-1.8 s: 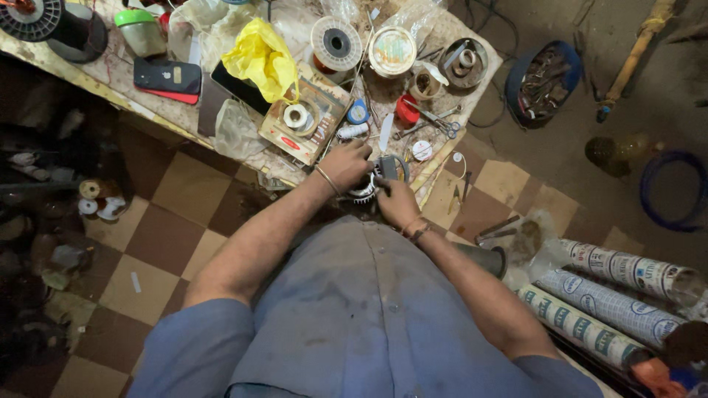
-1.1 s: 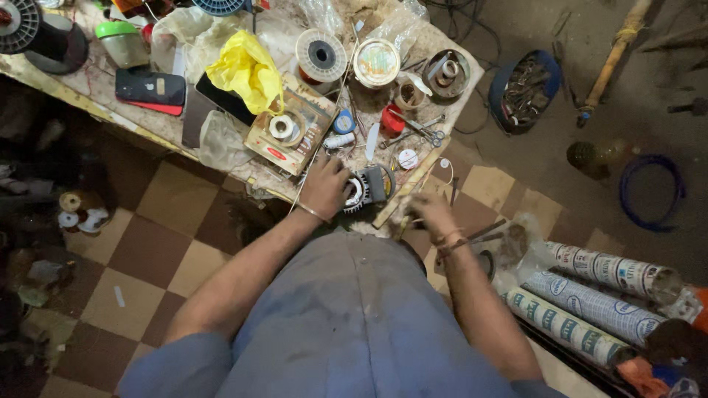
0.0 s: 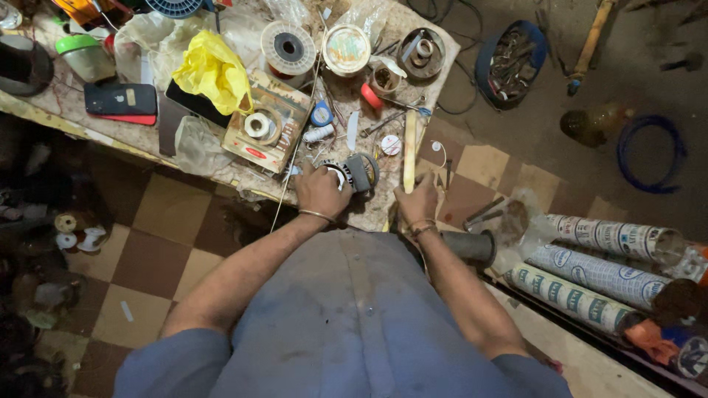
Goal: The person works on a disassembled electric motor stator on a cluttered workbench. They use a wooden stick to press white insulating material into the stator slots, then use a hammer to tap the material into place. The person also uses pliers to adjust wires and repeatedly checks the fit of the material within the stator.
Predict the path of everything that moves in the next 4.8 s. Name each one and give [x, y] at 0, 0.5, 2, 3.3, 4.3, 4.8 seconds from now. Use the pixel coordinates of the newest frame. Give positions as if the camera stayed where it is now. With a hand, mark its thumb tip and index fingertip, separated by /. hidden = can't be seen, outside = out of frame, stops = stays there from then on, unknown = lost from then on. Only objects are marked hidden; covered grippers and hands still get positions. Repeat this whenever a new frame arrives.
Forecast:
finned metal motor stator housing: [347, 176] [346, 178] [334, 183] [329, 185] [315, 194] [317, 195]
flat wooden stick: [409, 161] [460, 203] [370, 170] [371, 168] [318, 181] [300, 171]
left hand: [346, 184]/[335, 183] [340, 185]/[333, 183] [334, 215]/[337, 190] [311, 206]/[294, 179] [314, 210]/[292, 177] [312, 188]/[308, 163]
right hand: [398, 186]/[418, 180] [473, 193]/[446, 186] [352, 164]/[352, 179] [359, 161]/[357, 165] [304, 181]/[302, 172] [292, 172]/[292, 176]

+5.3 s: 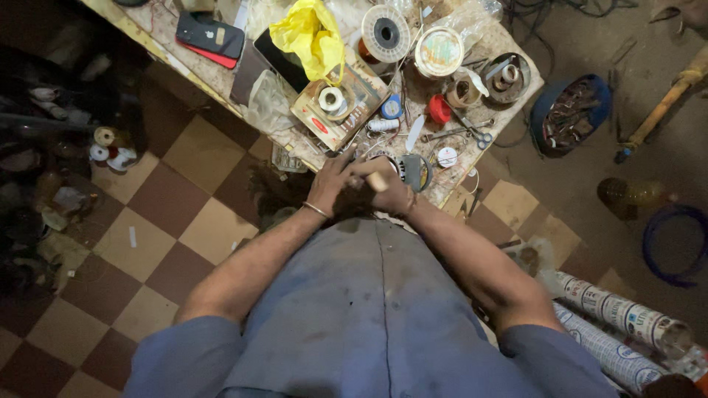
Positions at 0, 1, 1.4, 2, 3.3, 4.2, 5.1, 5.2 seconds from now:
finned metal motor stator housing: [371, 181] [384, 181] [382, 181] [378, 180] [379, 180] [394, 174] [385, 166] [385, 156]
flat wooden stick: [374, 180] [470, 164] [444, 166] [419, 174] [436, 199] [387, 90] [427, 121] [427, 121]
left hand: [359, 184]/[362, 155] [366, 179]/[365, 174] [368, 204]/[372, 184] [359, 206]/[370, 183] [373, 167]/[365, 162] [387, 176]/[384, 149] [376, 186]/[376, 155] [376, 176]/[372, 140]
right hand: [353, 180]/[354, 185] [464, 163]/[426, 156] [425, 162]/[402, 164] [407, 169]/[395, 175] [420, 175]/[412, 190] [426, 118]/[421, 105] [418, 211]/[423, 203] [412, 221]/[413, 218]

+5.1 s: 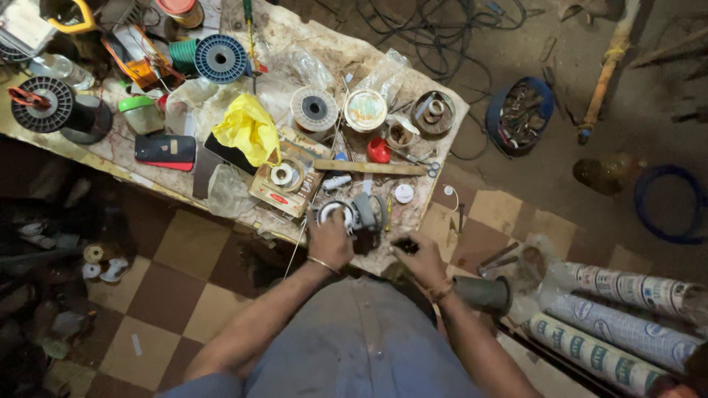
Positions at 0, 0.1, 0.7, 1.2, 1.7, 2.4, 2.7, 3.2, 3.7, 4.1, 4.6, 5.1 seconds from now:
finned metal motor stator housing: [350, 217] [345, 208] [360, 218] [353, 240] [350, 238] [350, 236] [346, 238] [325, 251] [318, 253] [348, 246] [339, 238] [368, 238]
left hand: [346, 237]/[338, 209] [342, 229]/[329, 198] [354, 243]/[329, 204] [341, 264]/[330, 215] [329, 211]/[340, 208] [341, 202]/[322, 211] [335, 204]/[325, 219] [303, 218]/[312, 226] [299, 225]/[311, 232] [335, 212]/[325, 216] [330, 202]/[316, 220] [361, 205]/[354, 214]
right hand: [392, 250]/[394, 241] [390, 260]/[391, 257] [393, 223]/[379, 223] [375, 255]/[364, 237] [378, 233]/[373, 238] [370, 234]/[364, 236] [366, 236]/[360, 239] [354, 248]/[362, 228] [347, 243]/[338, 226] [352, 239]/[352, 221] [430, 264]/[433, 256] outside

